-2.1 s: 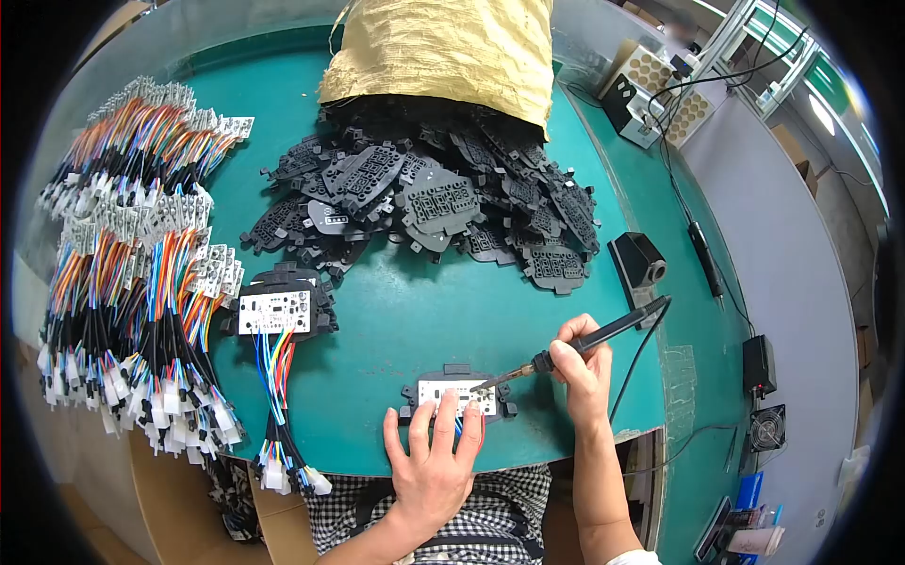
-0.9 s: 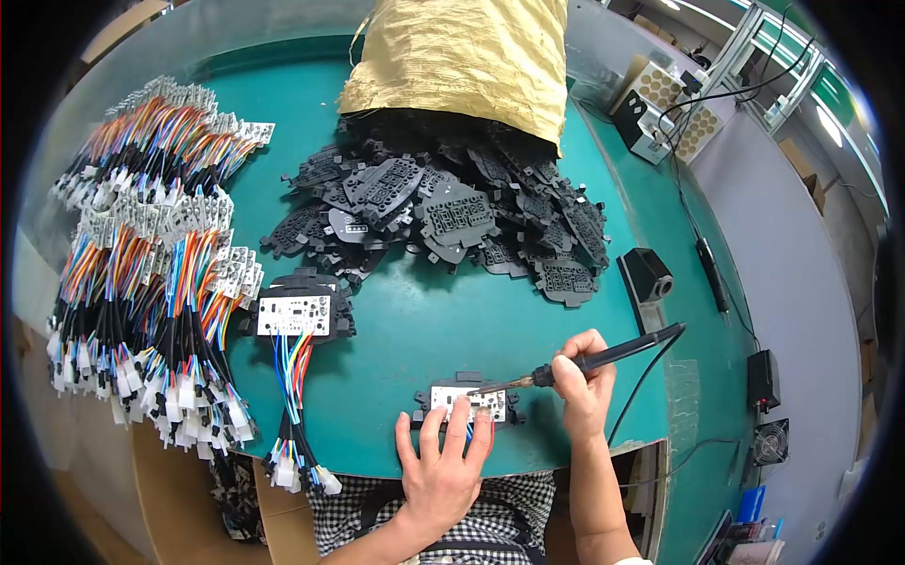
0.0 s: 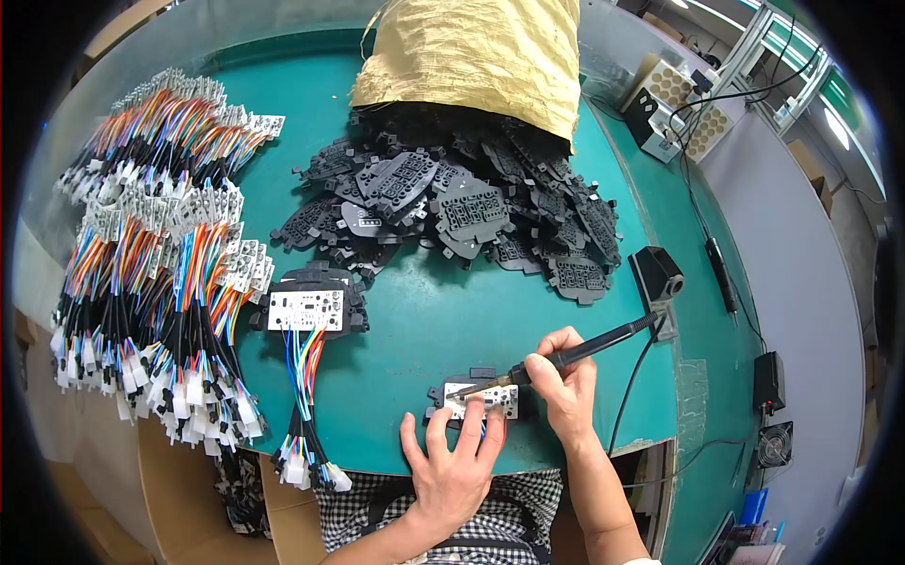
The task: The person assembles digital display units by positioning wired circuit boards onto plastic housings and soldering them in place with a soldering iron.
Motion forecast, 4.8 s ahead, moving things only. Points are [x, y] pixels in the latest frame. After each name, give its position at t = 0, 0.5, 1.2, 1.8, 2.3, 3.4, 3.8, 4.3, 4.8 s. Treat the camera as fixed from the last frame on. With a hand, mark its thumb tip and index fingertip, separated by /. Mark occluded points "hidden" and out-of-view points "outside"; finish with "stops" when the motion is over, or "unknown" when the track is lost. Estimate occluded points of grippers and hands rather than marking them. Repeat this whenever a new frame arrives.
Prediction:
black soldering iron: [557, 359] [558, 360] [559, 360] [605, 371] [571, 380] [567, 377] [566, 377] [581, 383] [634, 337]
left hand: [477, 452]/[492, 415] [478, 451]/[492, 415] [477, 452]/[492, 417] [486, 453]/[479, 416] [442, 416]/[444, 401] [442, 418]/[445, 405] [442, 419]/[446, 404] [443, 420]/[446, 404] [434, 425]/[443, 405]
right hand: [528, 358]/[542, 357] [527, 358]/[540, 358] [528, 360]/[541, 359] [587, 357]/[594, 364] [537, 379]/[551, 380] [537, 376]/[549, 377] [536, 376]/[548, 377] [560, 376]/[570, 375] [624, 312]/[631, 293]

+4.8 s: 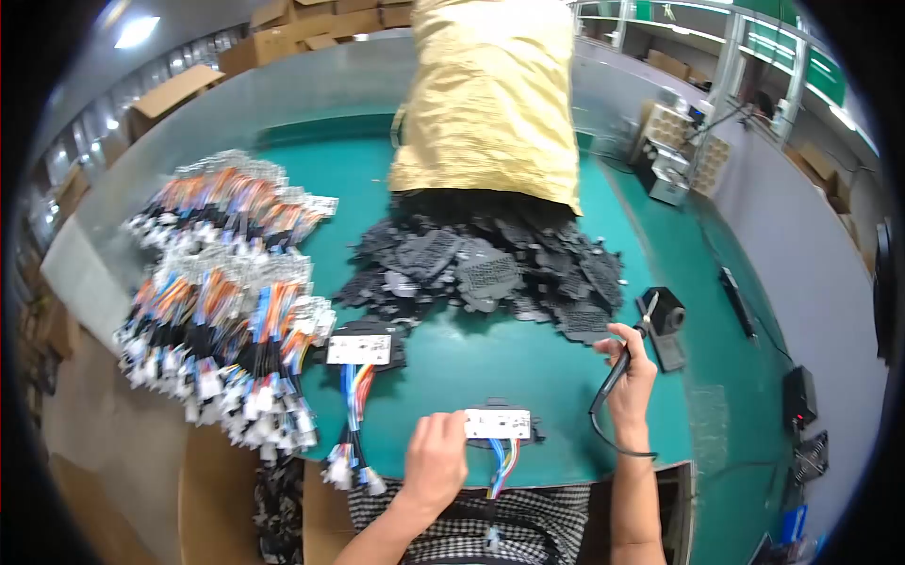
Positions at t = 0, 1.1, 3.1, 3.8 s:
black soldering iron: [622, 362] [654, 390] [589, 399] [603, 402]
white circuit board with wires: [496, 424] [362, 343] stops
black plastic housing: [499, 421] [367, 340] stops
black plastic housing: [584, 322] [557, 421] [508, 430] [510, 430]
left hand: [455, 438]/[462, 421] [542, 423]/[560, 399] [483, 448]/[481, 429] [486, 448]/[484, 432]
right hand: [610, 341]/[615, 325] [649, 399]/[640, 388] [557, 404]/[571, 402] [582, 403]/[592, 398]

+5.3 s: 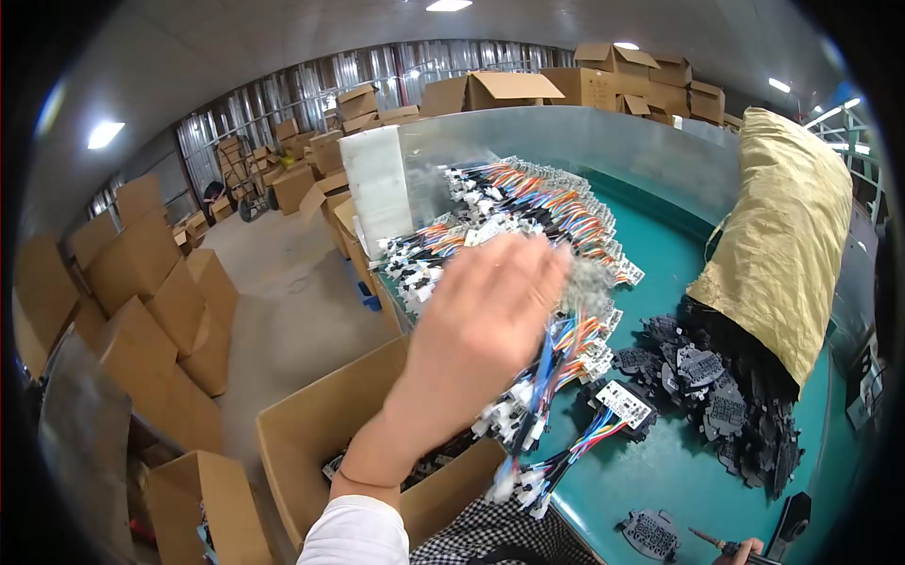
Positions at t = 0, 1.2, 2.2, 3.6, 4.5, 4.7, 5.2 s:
white circuit board with wires: [583, 285] [666, 533] [661, 525] [654, 526] stops
left hand: [533, 304]/[569, 260] [634, 531]/[657, 528] [634, 526]/[658, 521] [625, 559]/[657, 535] stops
right hand: [750, 540]/[741, 548] [747, 544]/[744, 548] [739, 542]/[737, 546] [731, 550]/[733, 554] [717, 549]/[721, 552] stops

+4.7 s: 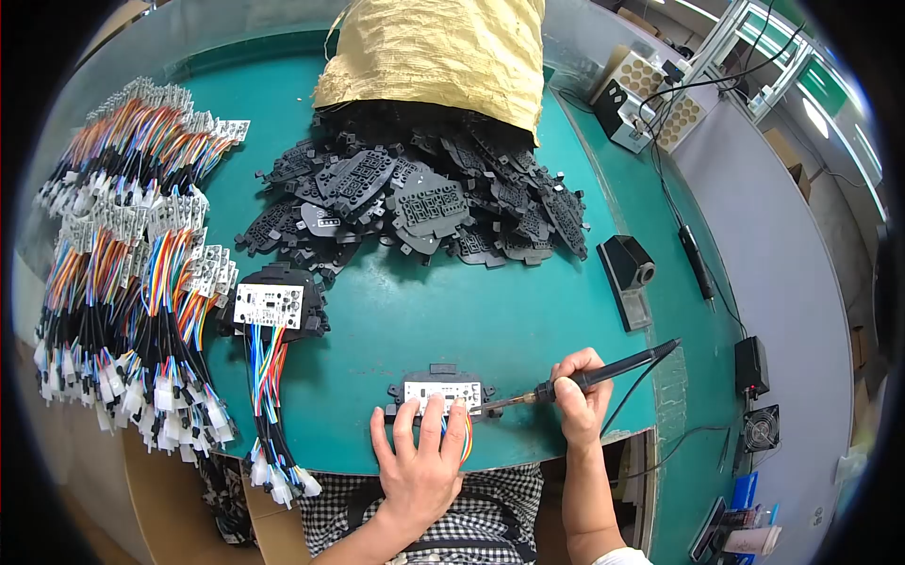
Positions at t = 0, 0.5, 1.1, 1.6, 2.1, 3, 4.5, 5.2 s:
black soldering iron: [581, 380] [581, 381] [579, 383] [584, 383] [572, 355] stops
right hand: [559, 381]/[566, 376] [557, 381]/[564, 376] [556, 383]/[563, 377] [561, 381]/[570, 377] [551, 350]/[562, 348] [555, 351]/[563, 346] [542, 352]/[551, 349] [542, 354]/[552, 352]

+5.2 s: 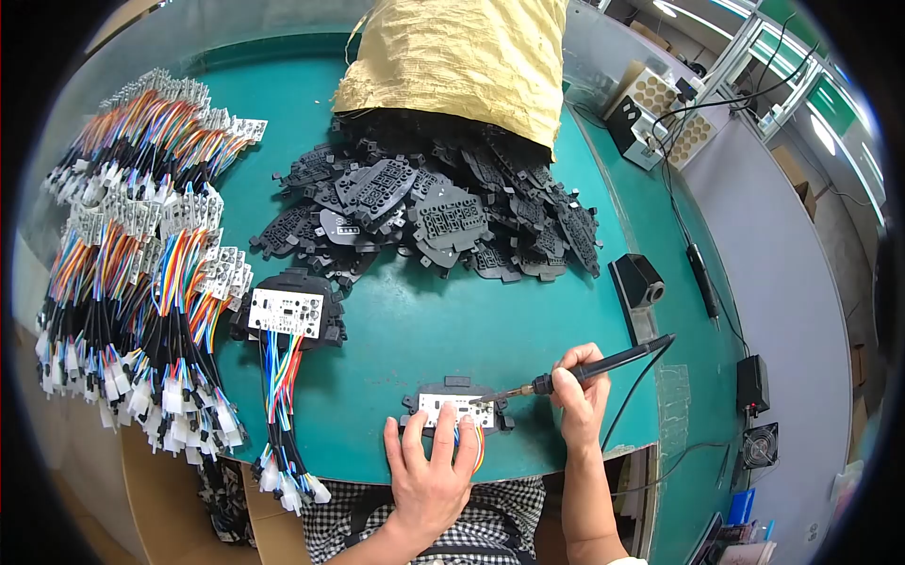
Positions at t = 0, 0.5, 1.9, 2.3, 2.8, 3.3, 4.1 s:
black soldering iron: [580, 373] [582, 379] [535, 368] [535, 369] [534, 370] [534, 372] [552, 381]
right hand: [557, 371]/[566, 368] [555, 380]/[568, 374] [504, 371]/[517, 365] [503, 372]/[517, 367] [503, 374]/[517, 368] [503, 375]/[517, 369] [526, 381]/[538, 379]

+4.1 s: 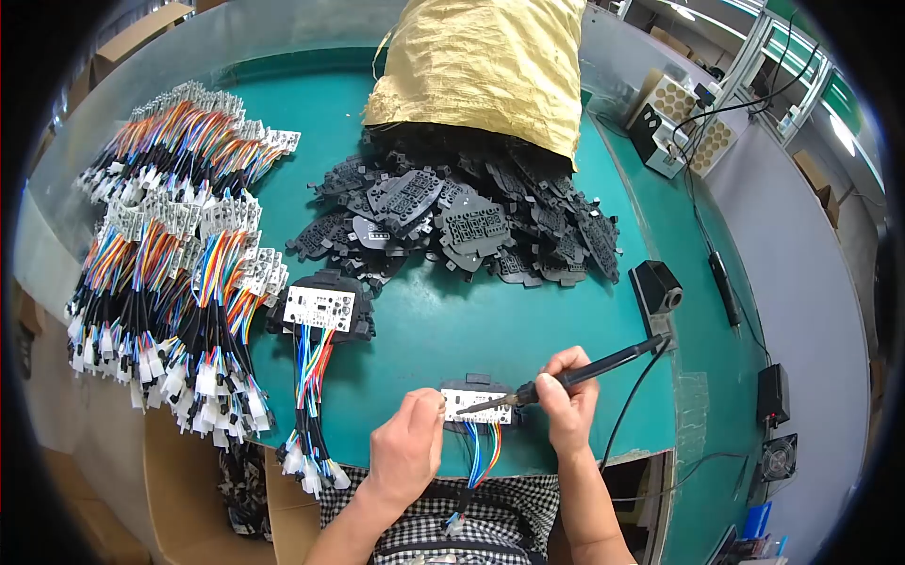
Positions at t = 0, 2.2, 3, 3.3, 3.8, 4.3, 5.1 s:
black soldering iron: [566, 379] [555, 381] [648, 299] [615, 268] [583, 383] [594, 402] [574, 388]
black plastic housing: [478, 401] [478, 400] [475, 408] [344, 309] [319, 295] stops
white circuit board with wires: [477, 407] [477, 406] [472, 411] [340, 314] [312, 296] stops
black plastic housing: [600, 240] [600, 240] [600, 240] [603, 234] [528, 366] [488, 423] [473, 414]
left hand: [438, 414]/[437, 405] [436, 416]/[434, 401] [428, 423]/[429, 407] [284, 334]/[279, 316] [268, 309]/[273, 290] [469, 449]/[477, 418] [461, 438]/[443, 397]
right hand: [540, 377]/[552, 377] [525, 380]/[539, 377] [636, 287]/[642, 277] [613, 274]/[615, 258] [575, 396]/[571, 383] [626, 419]/[591, 373] [546, 387]/[553, 387]

